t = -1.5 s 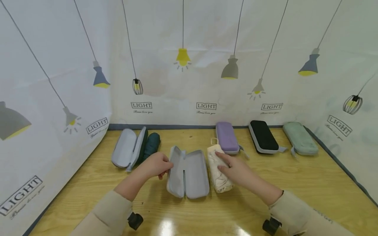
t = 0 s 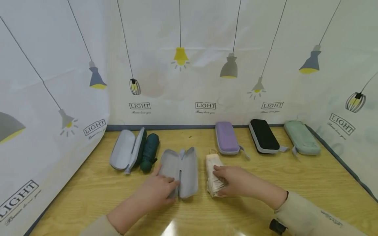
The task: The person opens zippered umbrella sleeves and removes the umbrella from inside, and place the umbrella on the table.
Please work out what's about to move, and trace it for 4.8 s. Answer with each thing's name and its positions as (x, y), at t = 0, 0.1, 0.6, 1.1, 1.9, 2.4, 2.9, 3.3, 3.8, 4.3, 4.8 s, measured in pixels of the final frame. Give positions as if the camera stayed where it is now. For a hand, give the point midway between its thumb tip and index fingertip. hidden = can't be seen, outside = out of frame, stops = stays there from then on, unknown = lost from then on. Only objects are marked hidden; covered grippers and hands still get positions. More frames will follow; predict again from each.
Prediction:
open umbrella case with grey lining: (180, 172) (177, 171) (178, 168) (177, 156) (175, 146) (176, 143) stops
cream folded umbrella: (216, 174) (213, 174) (206, 170) (200, 162) (200, 149) (201, 144) (201, 141) stops
left hand: (179, 189) (181, 189) (183, 182) (184, 170) (180, 158) (181, 154) (182, 150) (181, 151) (186, 147) (199, 148) (205, 152)
right hand: (214, 180) (212, 180) (203, 177) (198, 167) (200, 154) (200, 148) (200, 144) (201, 143) (217, 134) (223, 138) (225, 143)

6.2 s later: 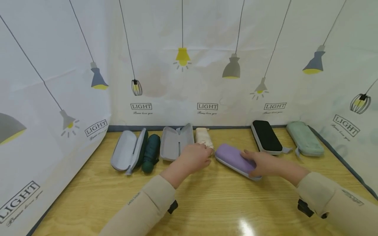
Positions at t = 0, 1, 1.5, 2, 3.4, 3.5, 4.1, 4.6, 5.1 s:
purple zippered umbrella case: (237, 162) (230, 172) (220, 176) (217, 180) (222, 185) (222, 186) (222, 186) (224, 186) (226, 184)
left hand: (210, 155) (216, 167) (208, 171) (203, 174) (212, 173) (212, 173) (212, 173) (213, 174) (213, 176)
right hand: (241, 162) (231, 170) (221, 173) (222, 177) (238, 182) (238, 182) (238, 183) (245, 185) (251, 190)

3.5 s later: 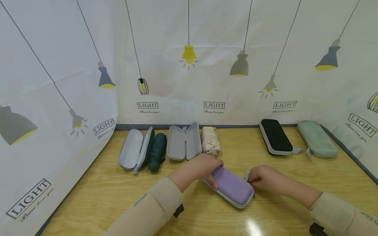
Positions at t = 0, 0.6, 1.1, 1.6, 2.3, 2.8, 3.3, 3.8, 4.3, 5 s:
purple zippered umbrella case: (229, 186) (229, 187) (231, 186) (233, 184) (233, 180) (233, 179) (232, 179) (235, 178) (239, 179) (246, 178)
left hand: (219, 173) (219, 173) (219, 174) (220, 177) (223, 177) (220, 177) (213, 175) (222, 179) (230, 183) (240, 187)
right hand: (246, 183) (246, 184) (253, 186) (259, 191) (253, 197) (255, 189) (257, 182) (255, 177) (255, 180) (255, 197)

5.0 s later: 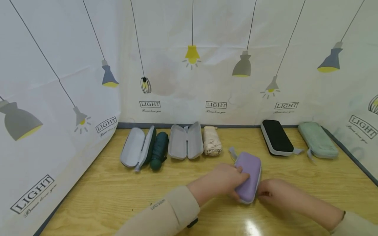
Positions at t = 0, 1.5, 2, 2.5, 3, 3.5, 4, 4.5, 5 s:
purple zippered umbrella case: (247, 177) (255, 179) (256, 178) (256, 179) (252, 180) (252, 180) (252, 179) (246, 181) (239, 180)
left hand: (241, 186) (246, 184) (249, 183) (239, 169) (227, 159) (230, 158) (236, 162) (226, 171) (219, 180)
right hand: (256, 196) (275, 203) (268, 206) (269, 203) (276, 203) (277, 202) (278, 196) (277, 190) (269, 180)

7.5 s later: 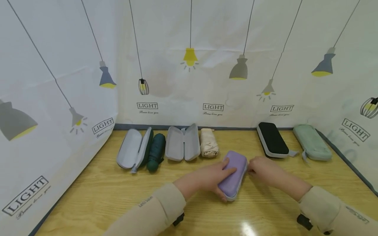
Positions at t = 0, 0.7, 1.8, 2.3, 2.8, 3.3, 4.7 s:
purple zippered umbrella case: (233, 175) (235, 172) (236, 169) stops
left hand: (231, 180) (237, 177) (230, 165) (224, 165) (224, 168) (224, 170) (225, 174)
right hand: (247, 171) (251, 177) (236, 167) (229, 171) (227, 172) (227, 170) (236, 167)

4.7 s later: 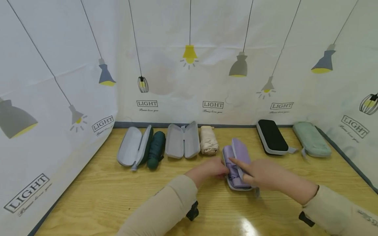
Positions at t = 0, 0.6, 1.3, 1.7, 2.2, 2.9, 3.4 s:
right hand: (236, 165) (243, 164) (244, 167) (234, 161) (230, 162) (226, 163) (229, 162)

